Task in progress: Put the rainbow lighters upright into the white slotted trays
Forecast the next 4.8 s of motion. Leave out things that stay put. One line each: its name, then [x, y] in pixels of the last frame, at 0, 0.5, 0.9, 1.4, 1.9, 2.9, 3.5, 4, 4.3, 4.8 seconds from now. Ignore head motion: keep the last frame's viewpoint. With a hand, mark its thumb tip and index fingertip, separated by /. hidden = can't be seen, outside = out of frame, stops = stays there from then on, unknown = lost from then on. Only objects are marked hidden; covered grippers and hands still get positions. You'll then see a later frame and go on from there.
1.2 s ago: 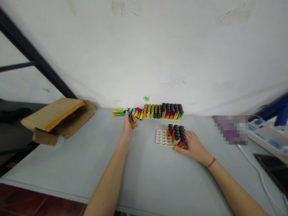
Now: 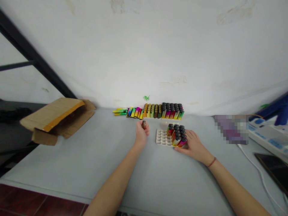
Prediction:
orange-gold gradient lighter: [144, 125] [145, 126] [145, 125] [159, 129] [166, 134] [169, 134] stops
green-yellow gradient lighter: hidden hidden hidden hidden hidden hidden hidden [123, 122] [136, 121] [141, 115]
left hand: [141, 120]/[144, 128] [143, 119]/[146, 129] [143, 118]/[145, 128] [162, 129]/[162, 126] [169, 135]/[171, 132] [161, 130]/[164, 123] [124, 113]/[124, 108] [126, 124]/[121, 122] [137, 124]/[133, 119] [143, 117]/[143, 115]

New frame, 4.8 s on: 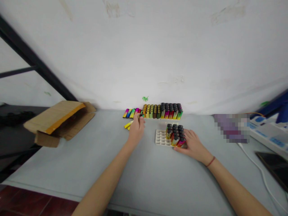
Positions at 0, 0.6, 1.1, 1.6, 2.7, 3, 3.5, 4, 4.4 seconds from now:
green-yellow gradient lighter: [141, 116] [147, 128] [147, 129] [147, 129] [160, 131] [166, 136] [167, 136] [170, 137] [170, 137]
green-yellow gradient lighter: [136, 129] [136, 129] [136, 129] [136, 129] [136, 129] [136, 129] [136, 129] [136, 129] [142, 126]
left hand: [142, 117]/[142, 115] [144, 119]/[149, 129] [145, 123]/[148, 132] [144, 122]/[148, 131] [162, 132]/[164, 128] [168, 138]/[168, 134] [169, 140]/[167, 134] [159, 132]/[160, 126] [142, 128]/[141, 127]

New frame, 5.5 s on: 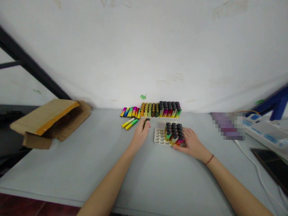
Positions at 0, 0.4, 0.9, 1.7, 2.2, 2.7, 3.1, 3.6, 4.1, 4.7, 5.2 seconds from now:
green-yellow gradient lighter: [146, 123] [141, 126] [139, 125] [142, 128] [140, 128] [141, 127] [147, 129] [166, 138] [168, 138] stops
green-yellow gradient lighter: [131, 124] [131, 124] [131, 124] [131, 124] [131, 124] [131, 124] [131, 124] [131, 124] [131, 124] [131, 124] [138, 125]
left hand: [150, 121]/[150, 121] [138, 115]/[145, 125] [136, 119]/[140, 129] [137, 115]/[143, 122] [137, 117]/[143, 130] [139, 120]/[143, 126] [146, 121]/[148, 127] [167, 137]/[168, 134] [169, 141]/[168, 135] [150, 126]/[152, 125] [139, 125]/[137, 123]

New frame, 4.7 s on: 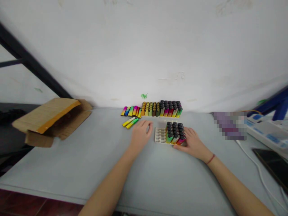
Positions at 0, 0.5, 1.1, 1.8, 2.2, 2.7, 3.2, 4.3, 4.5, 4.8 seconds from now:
green-yellow gradient lighter: [132, 123] [139, 124] [145, 124] [144, 126] [144, 126] [147, 128] [146, 127] [158, 126] [160, 128] [161, 128]
left hand: [151, 125]/[153, 124] [139, 124]/[138, 123] [149, 124]/[148, 122] unknown

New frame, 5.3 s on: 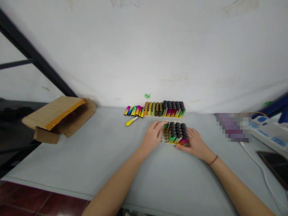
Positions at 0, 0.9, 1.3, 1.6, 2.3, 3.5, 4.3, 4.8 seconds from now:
silver-yellow gradient lighter: [132, 121] [134, 120] [139, 119] [144, 123] hidden [152, 125] [162, 129] [166, 130]
left hand: [162, 129]/[167, 123] [135, 122]/[135, 120] [142, 119]/[140, 116] [141, 116]/[147, 124] unknown

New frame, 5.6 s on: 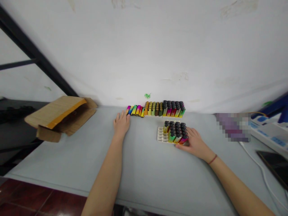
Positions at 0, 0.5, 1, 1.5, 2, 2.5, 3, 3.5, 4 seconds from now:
magenta-yellow gradient lighter: [127, 110] [124, 119] [131, 116] [137, 121] [139, 122] [140, 122] [140, 123] [141, 122] [162, 129]
left hand: [128, 116]/[126, 111] [125, 120]/[123, 119] [131, 117]/[134, 116] [137, 114]/[138, 118] [136, 112]/[140, 124] [137, 116]/[141, 123] [138, 117]/[141, 124] [139, 115]/[143, 122] [165, 131]/[167, 127]

